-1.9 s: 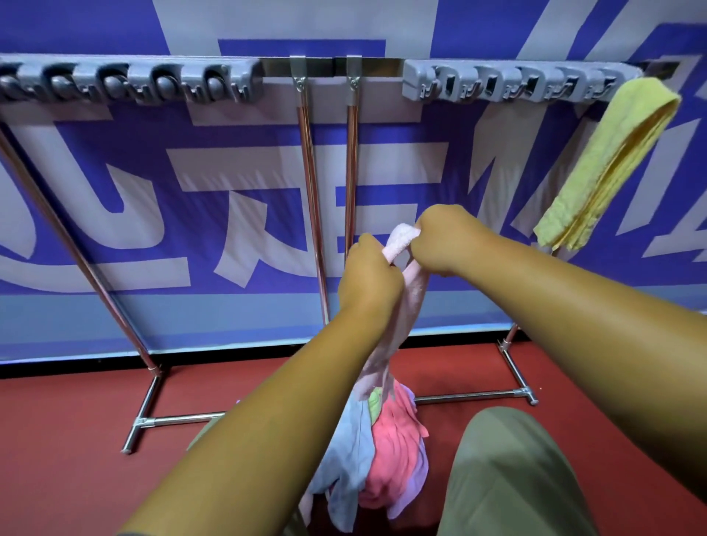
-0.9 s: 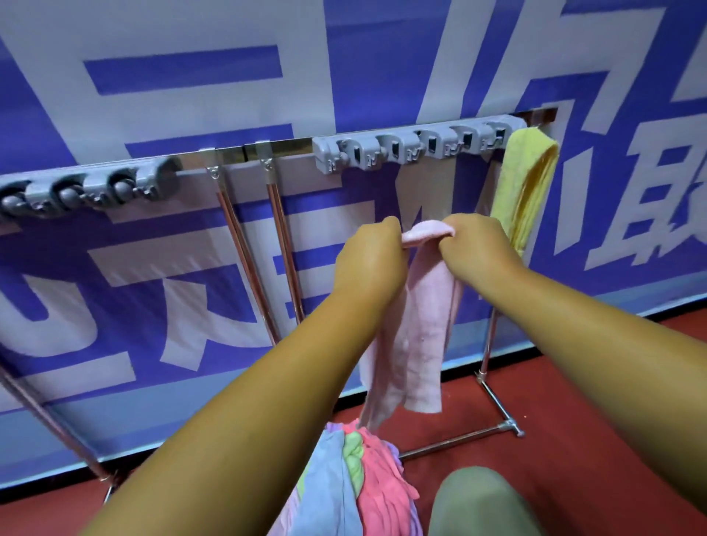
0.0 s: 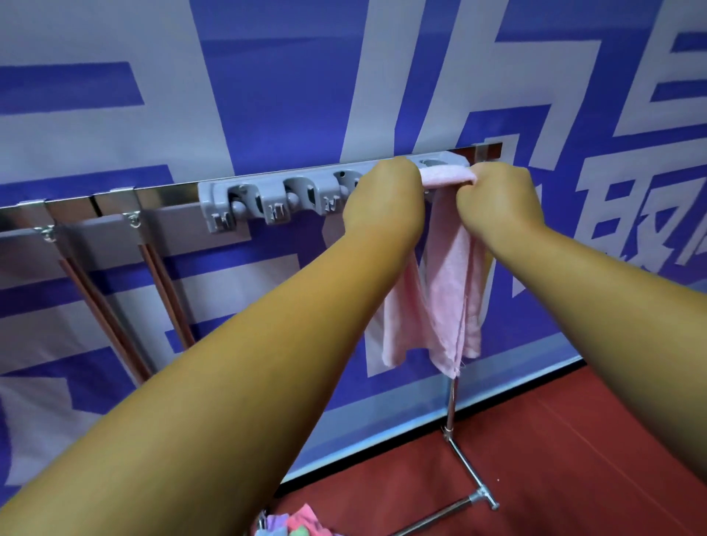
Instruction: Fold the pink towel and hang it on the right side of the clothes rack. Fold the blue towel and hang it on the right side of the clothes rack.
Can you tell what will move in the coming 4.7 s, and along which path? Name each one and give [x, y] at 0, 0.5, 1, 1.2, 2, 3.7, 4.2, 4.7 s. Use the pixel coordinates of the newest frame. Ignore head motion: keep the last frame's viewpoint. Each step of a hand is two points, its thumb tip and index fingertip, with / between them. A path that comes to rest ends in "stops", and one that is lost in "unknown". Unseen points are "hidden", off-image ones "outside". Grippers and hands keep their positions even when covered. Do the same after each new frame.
pale pink towel: [444, 265] [449, 261] [450, 271] [440, 264] [433, 248] hidden hidden hidden
light blue towel: [276, 525] hidden hidden hidden hidden outside outside outside
left hand: [386, 195]/[403, 190] [420, 183]/[429, 163] [416, 227]/[420, 222] [412, 251]/[413, 246] [426, 285]/[410, 289] outside outside outside
right hand: [479, 187]/[462, 186] [484, 170]/[476, 181] [469, 213]/[463, 220] [452, 242]/[455, 254] [443, 266]/[446, 274] outside outside outside

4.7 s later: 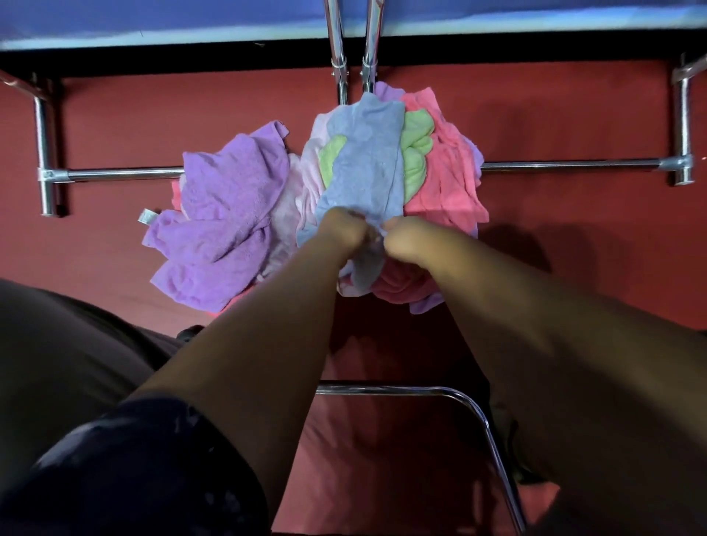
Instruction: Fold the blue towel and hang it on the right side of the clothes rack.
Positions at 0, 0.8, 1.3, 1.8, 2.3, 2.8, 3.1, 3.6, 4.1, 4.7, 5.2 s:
light blue towel: [365, 177] [407, 170] hidden hidden hidden hidden hidden hidden hidden hidden hidden
left hand: [373, 243]/[372, 237] [403, 164]/[425, 148] unknown
right hand: [385, 223]/[386, 226] [480, 109]/[464, 99] unknown

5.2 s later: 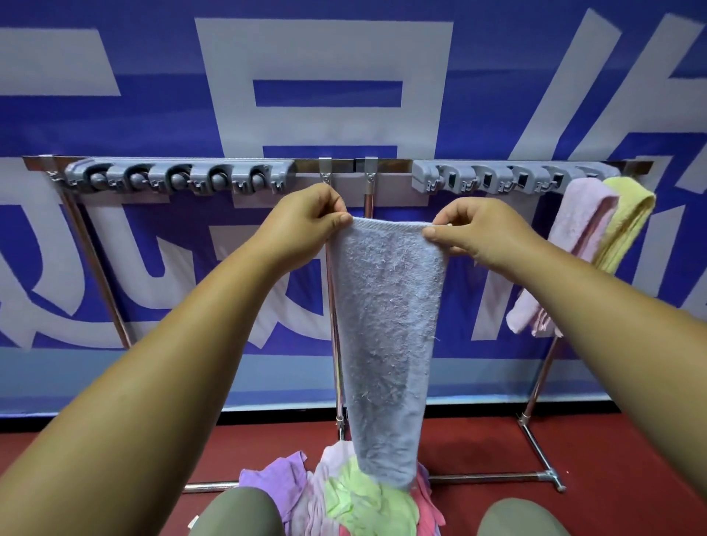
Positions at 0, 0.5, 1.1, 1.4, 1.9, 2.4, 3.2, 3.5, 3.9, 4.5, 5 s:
light blue towel: [387, 337] [383, 347] [371, 357] [380, 332] [394, 339] [389, 366] [404, 302] [403, 324] [408, 348] [397, 326] [388, 342]
left hand: [346, 216]/[341, 221] [354, 208]/[347, 209] [337, 209]/[346, 206] [334, 193]/[342, 201] [359, 204]/[365, 210] [391, 209]/[406, 196] [413, 221]/[401, 220] [419, 249]/[419, 242] [420, 209]/[423, 210] [353, 205]/[367, 223] [387, 302]/[393, 313]
right hand: [428, 232]/[438, 232] [435, 233]/[447, 237] [418, 229]/[424, 240] [421, 197]/[424, 216] [417, 203]/[423, 216] [417, 202]/[412, 228] [436, 170]/[419, 172] [447, 158]/[426, 161] [445, 183]/[408, 210] [396, 274]/[386, 273] [414, 267]/[401, 265]

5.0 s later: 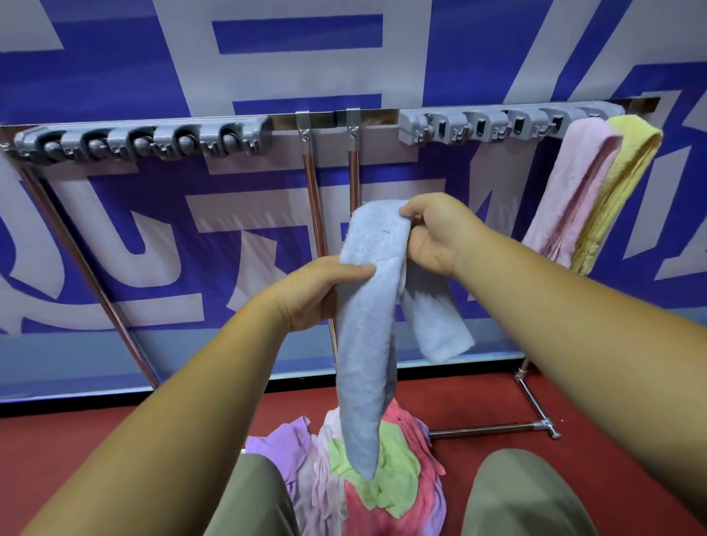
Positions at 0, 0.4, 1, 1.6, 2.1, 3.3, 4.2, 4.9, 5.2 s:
light blue towel: [378, 304] [376, 304] [358, 315] [417, 313] [472, 282] [549, 176] [551, 195] [538, 195] [486, 279]
left hand: [374, 262]/[382, 274] [377, 233]/[387, 234] [349, 248]/[358, 267] [400, 261]/[399, 272] [437, 224]/[434, 225] [517, 128]/[529, 131] [519, 151]/[531, 150] [497, 256]/[493, 265] [466, 297]/[466, 308]
right hand: [402, 223]/[389, 223] [391, 274]/[389, 262] [386, 220]/[362, 198] [422, 214]/[421, 225] [507, 227]/[501, 237] [609, 125]/[592, 134] [584, 148]/[578, 150] [532, 272]/[529, 279] [496, 292]/[495, 298]

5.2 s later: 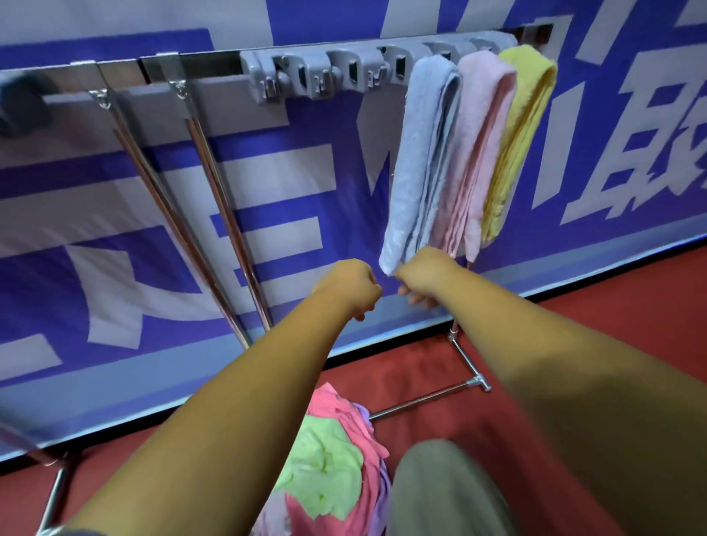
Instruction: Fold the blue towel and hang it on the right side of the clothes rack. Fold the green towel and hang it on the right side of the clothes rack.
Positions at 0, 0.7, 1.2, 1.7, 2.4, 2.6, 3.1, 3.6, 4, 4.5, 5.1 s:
light green towel: [320, 464] [320, 464] [320, 464] [313, 452] [305, 460] [296, 446] [279, 452] [293, 434] [264, 471] [291, 426] [281, 465]
left hand: [368, 291]/[370, 304] [218, 405]/[225, 418] [247, 474]/[250, 479] [294, 498]/[301, 494] [285, 448]/[284, 446] [275, 417]/[272, 420] [252, 419]/[256, 420] [229, 393]/[236, 399] [246, 385]/[242, 399] [236, 411]/[216, 426] [228, 415]/[221, 421]
right hand: [402, 278]/[402, 285] [263, 402]/[261, 412] [290, 474]/[289, 480] [321, 494]/[320, 490] [305, 456]/[306, 458] [294, 417]/[296, 421] [277, 421]/[275, 430] [282, 404]/[293, 416] [245, 415]/[248, 417] [334, 341]/[334, 346] [252, 402]/[250, 411]

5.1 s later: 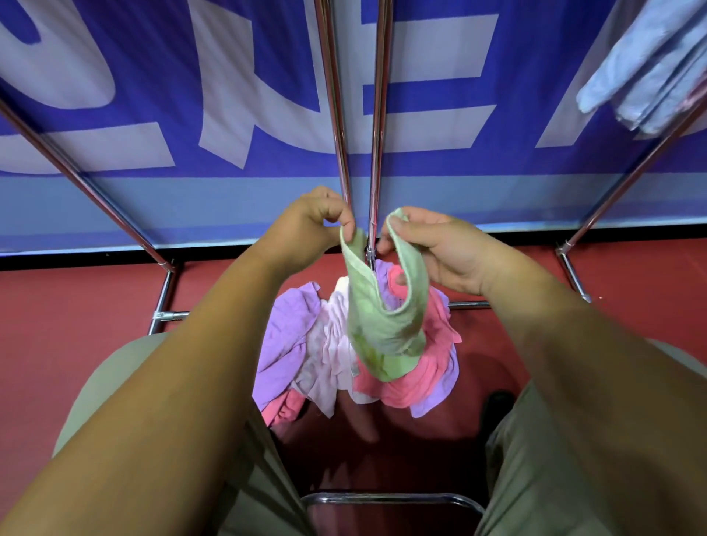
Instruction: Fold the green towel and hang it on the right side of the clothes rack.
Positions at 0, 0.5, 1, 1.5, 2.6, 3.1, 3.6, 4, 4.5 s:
light green towel: [387, 309] [383, 290] [397, 280] [385, 271] [401, 180] [379, 90] [397, 114] [393, 175] [401, 232]
left hand: [350, 241]/[348, 241] [364, 242]/[370, 239] [363, 261]/[346, 267] [347, 213]/[322, 216] outside unknown
right hand: [390, 227]/[388, 235] [386, 223]/[377, 227] [411, 205]/[406, 205] [429, 192]/[427, 186] outside unknown

